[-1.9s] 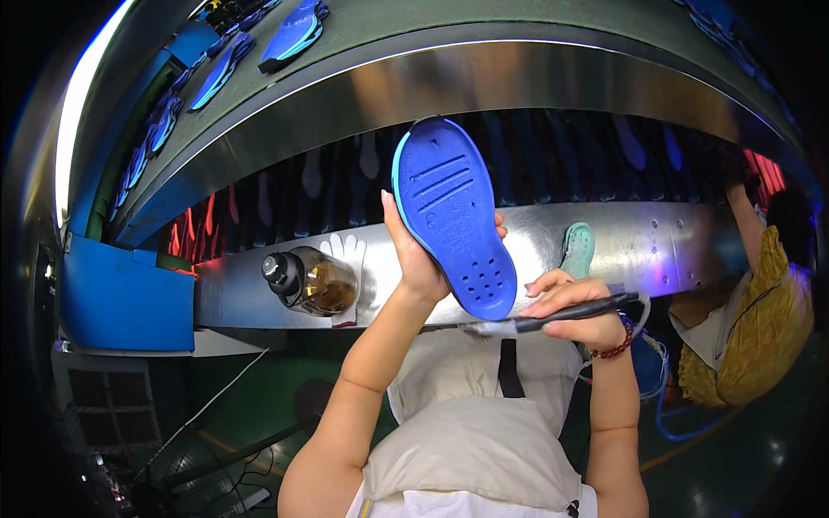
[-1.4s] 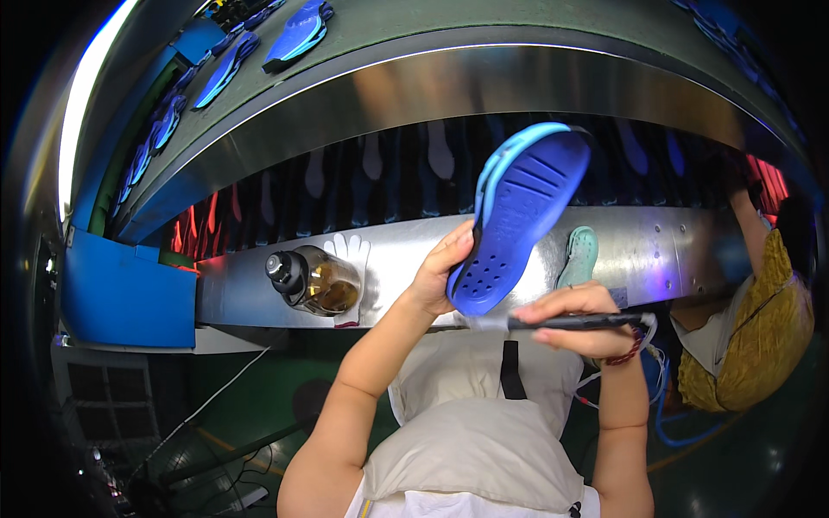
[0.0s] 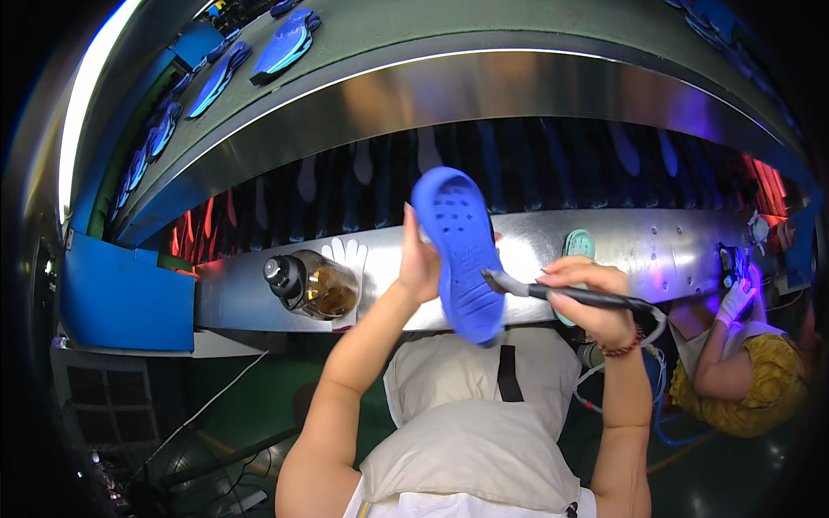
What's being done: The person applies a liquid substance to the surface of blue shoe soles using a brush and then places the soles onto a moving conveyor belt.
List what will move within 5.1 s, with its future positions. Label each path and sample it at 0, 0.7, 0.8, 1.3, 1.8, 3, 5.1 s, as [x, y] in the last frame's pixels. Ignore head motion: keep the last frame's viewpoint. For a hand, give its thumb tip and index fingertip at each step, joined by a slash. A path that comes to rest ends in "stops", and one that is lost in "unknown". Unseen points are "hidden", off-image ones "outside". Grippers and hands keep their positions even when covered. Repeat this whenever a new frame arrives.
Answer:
blue shoe sole: [460, 254] [469, 253] [464, 250] [461, 233] [501, 211] [523, 274] [498, 236]
black-handled brush with tube: [560, 293] [536, 348] [553, 309] [546, 328] [549, 323] [585, 287] [525, 257]
left hand: [412, 208]/[483, 219] [409, 210]/[487, 199] [401, 206]/[480, 193] [390, 189]/[480, 187] [458, 217]/[505, 205] [509, 245]/[523, 259] [483, 224]/[500, 227]
right hand: [551, 301]/[548, 284] [521, 345]/[514, 332] [538, 316]/[533, 298] [541, 331]/[535, 315] [549, 324]/[540, 306] [576, 305]/[566, 294] [507, 256]/[514, 239]

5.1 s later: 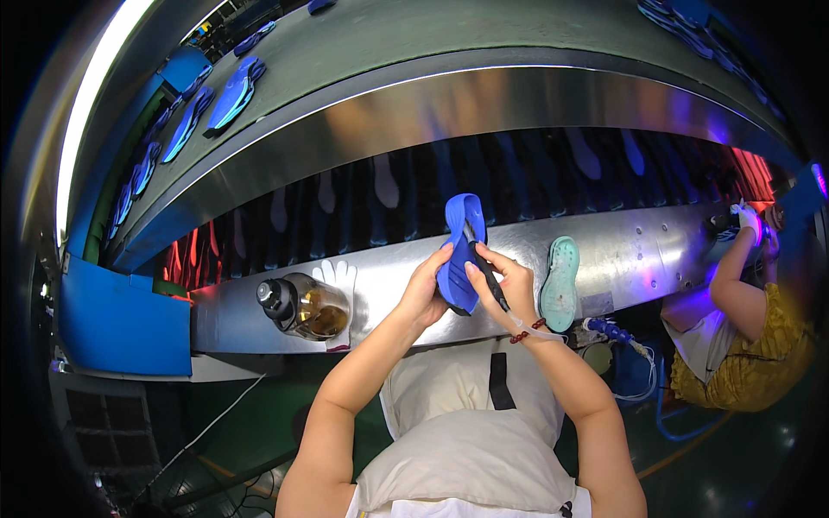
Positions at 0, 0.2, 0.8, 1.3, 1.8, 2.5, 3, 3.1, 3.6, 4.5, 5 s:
blue shoe sole: [461, 253] [453, 243] [471, 244] [469, 244] [489, 250] [477, 251] [286, 36] [279, 54] stops
black-handled brush with tube: [487, 272] [502, 274] [520, 256] [522, 269] [516, 310] [604, 252] [607, 255] [600, 263] [582, 272] [577, 279] [574, 270]
left hand: [444, 242]/[464, 243] [427, 234]/[453, 237] [442, 240]/[472, 237] [437, 240]/[471, 237] [451, 242]/[481, 243] [445, 241]/[476, 241] [261, 93]/[307, 55] [327, 122]/[375, 93] [465, 304]/[453, 279] [459, 298]/[451, 276] [464, 293]/[455, 272]
right hand: [468, 272]/[476, 254] [496, 272]/[485, 268] [513, 249]/[509, 242] [544, 256]/[526, 260] [508, 308]/[505, 301] [627, 254]/[611, 245] [617, 259]/[613, 254] [607, 265]/[604, 260] [592, 275]/[587, 272] [593, 288]/[585, 282] [588, 282]/[565, 276]

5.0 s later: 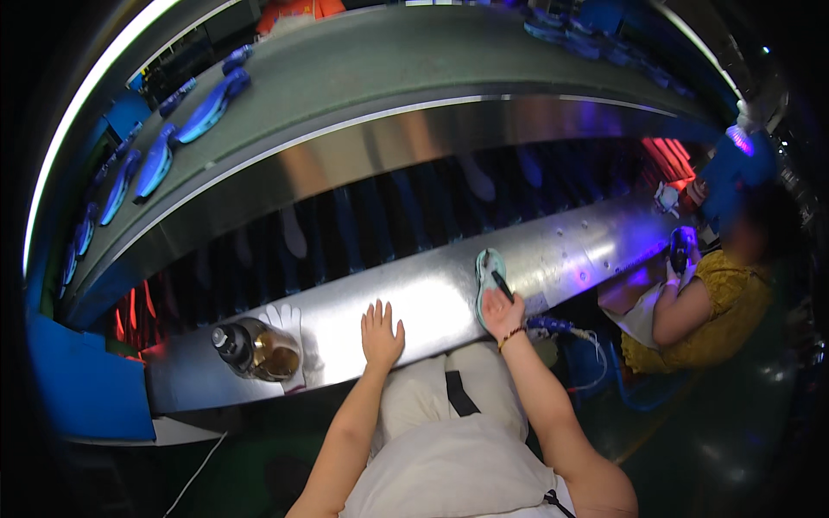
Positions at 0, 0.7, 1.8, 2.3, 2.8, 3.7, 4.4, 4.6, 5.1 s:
blue-framed chair with wooden seat: hidden hidden hidden [502, 492] [475, 501] [486, 509] stops
left hand: [398, 323]/[387, 305] [298, 209]/[319, 190] [261, 204]/[272, 180] [293, 208]/[298, 218] [259, 169]/[260, 169] [371, 360]/[374, 363] [417, 358]/[421, 362] [370, 388]/[375, 392] [319, 436]/[324, 440]
right hand: [516, 291]/[493, 290] [601, 364]/[598, 367] [526, 421]/[527, 427] [551, 468]/[547, 476] outside [469, 481]/[465, 488] [559, 410]/[556, 414] [538, 393]/[536, 397] [527, 437]/[529, 438]

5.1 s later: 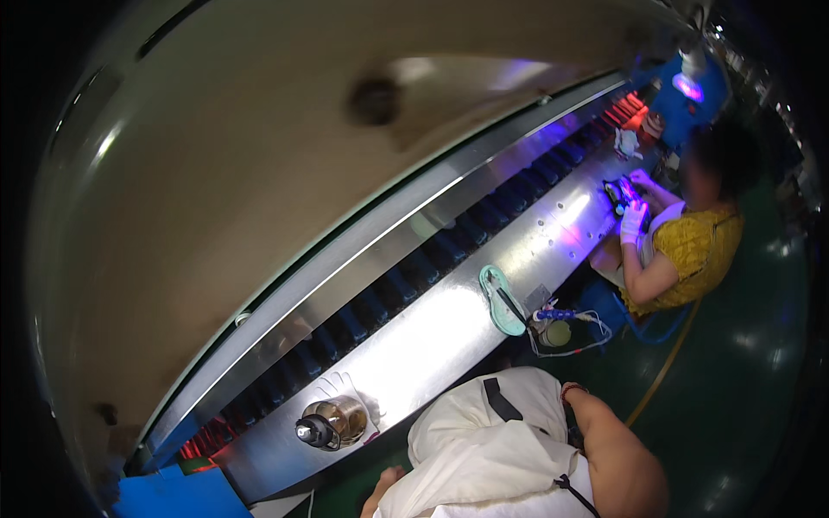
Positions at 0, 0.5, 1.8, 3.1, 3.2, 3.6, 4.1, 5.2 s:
black-handled brush with tube: [509, 302] [509, 302] [509, 302] [486, 306] [475, 304] [479, 310] [515, 285] [446, 336]
blue shoe sole: hidden hidden hidden hidden hidden hidden [310, 287] [440, 334]
left hand: [402, 459]/[407, 461] [418, 458]/[425, 458] [444, 440]/[477, 422] [503, 86]/[499, 72] [509, 61]/[500, 42] [457, 86]/[435, 85] [337, 365]/[322, 333] [381, 356]/[425, 319]
right hand: [566, 398]/[568, 398] [502, 369]/[502, 365] [527, 320]/[527, 318] [506, 317]/[500, 311] [488, 316]/[482, 303] [470, 308]/[469, 301] [498, 284]/[495, 282] [432, 349]/[426, 338]

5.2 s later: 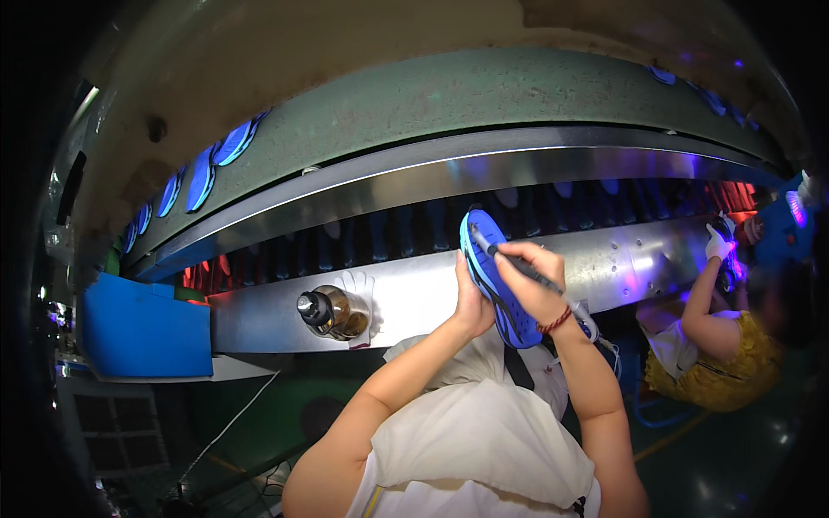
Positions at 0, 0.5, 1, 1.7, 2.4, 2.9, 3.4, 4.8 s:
black-handled brush with tube: [516, 262] [548, 264] [560, 264] [559, 299] [560, 298] [572, 291] [587, 286] [561, 278]
blue shoe sole: [497, 278] [502, 284] [491, 252] [459, 208] [545, 238] [522, 264] [475, 233] [505, 202]
left hand: [453, 252]/[502, 246] [452, 240]/[520, 248] [437, 216]/[506, 216] [394, 189]/[483, 169] [506, 219]/[529, 233] [495, 234]/[511, 254] [405, 191]/[469, 194] [467, 202]/[521, 194]
right hand: [503, 260]/[502, 249] [527, 270]/[522, 259] [547, 269]/[541, 253] [552, 309]/[545, 298] [550, 316]/[540, 299] [567, 305]/[558, 291] [575, 298]/[573, 279] [558, 283]/[552, 271]

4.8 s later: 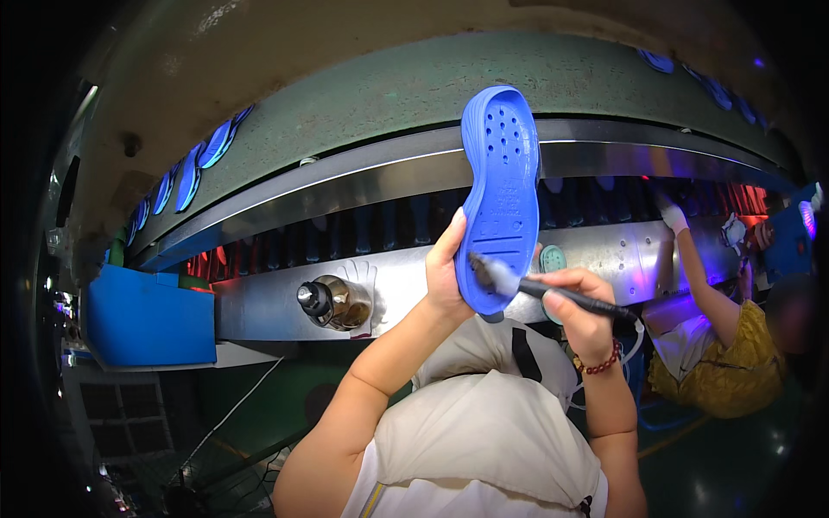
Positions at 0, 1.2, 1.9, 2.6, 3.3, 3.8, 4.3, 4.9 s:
black-handled brush with tube: [551, 293] [574, 318] [618, 258] [626, 282] [645, 275] [637, 253] [573, 226] [575, 286]
blue shoe sole: [499, 201] [542, 269] [543, 256] [468, 67] stops
blue shoe sole: hidden hidden hidden hidden [607, 104] [522, 205] [542, 260] [535, 260]
left hand: [450, 208]/[512, 197] [534, 236]/[550, 246] [518, 232]/[544, 244] [614, 81]/[619, 96] [603, 119]/[589, 105] [479, 219]/[531, 225] [496, 223]/[552, 232] [488, 216]/[561, 235]
right hand: [546, 298]/[541, 283] [569, 324]/[557, 313] [602, 257]/[600, 249] [628, 284]/[623, 274] [645, 276]/[643, 265] [644, 258]/[639, 238] [563, 226]/[563, 216] [573, 281]/[570, 268]

